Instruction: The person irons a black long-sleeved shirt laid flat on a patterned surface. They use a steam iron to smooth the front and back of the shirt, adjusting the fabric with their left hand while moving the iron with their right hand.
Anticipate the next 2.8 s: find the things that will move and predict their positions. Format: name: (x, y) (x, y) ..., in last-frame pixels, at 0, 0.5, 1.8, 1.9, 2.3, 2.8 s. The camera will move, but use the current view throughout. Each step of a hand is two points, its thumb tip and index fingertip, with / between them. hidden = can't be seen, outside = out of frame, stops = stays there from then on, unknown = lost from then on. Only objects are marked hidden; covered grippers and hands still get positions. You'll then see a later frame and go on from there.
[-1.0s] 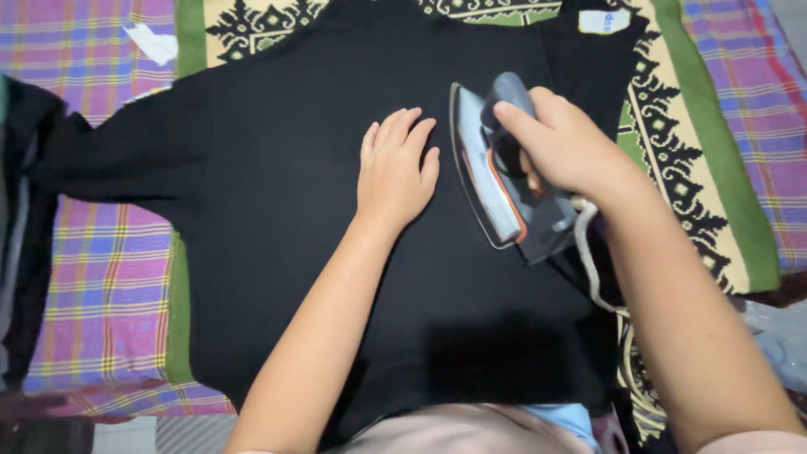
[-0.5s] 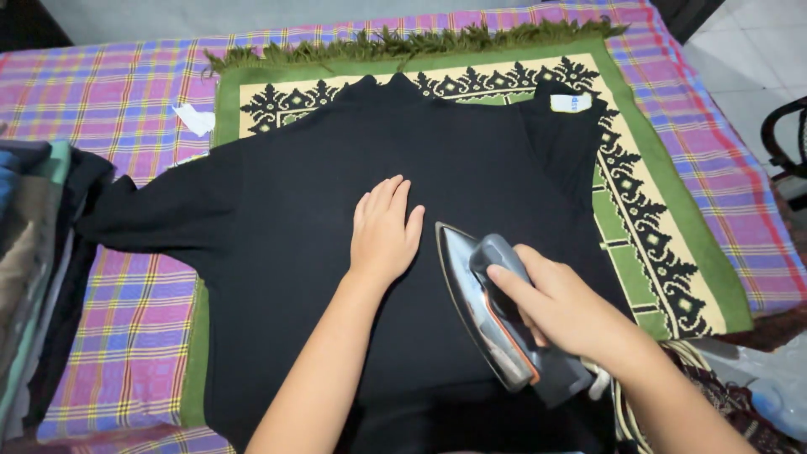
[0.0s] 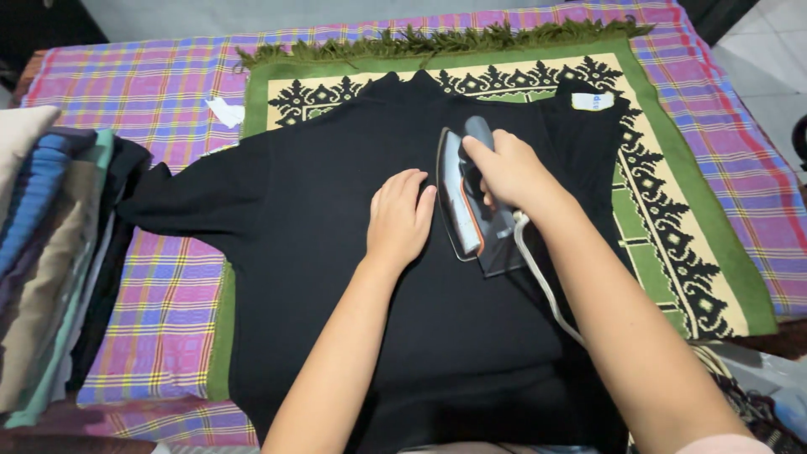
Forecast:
gray and blue clothes iron: (475, 198) (502, 263) (473, 186) (467, 164) (486, 206) (462, 165)
right hand: (468, 141)/(482, 162) (492, 216)/(501, 230) (458, 141)/(482, 153) (452, 120)/(476, 134) (467, 163)/(489, 169) (446, 123)/(464, 129)

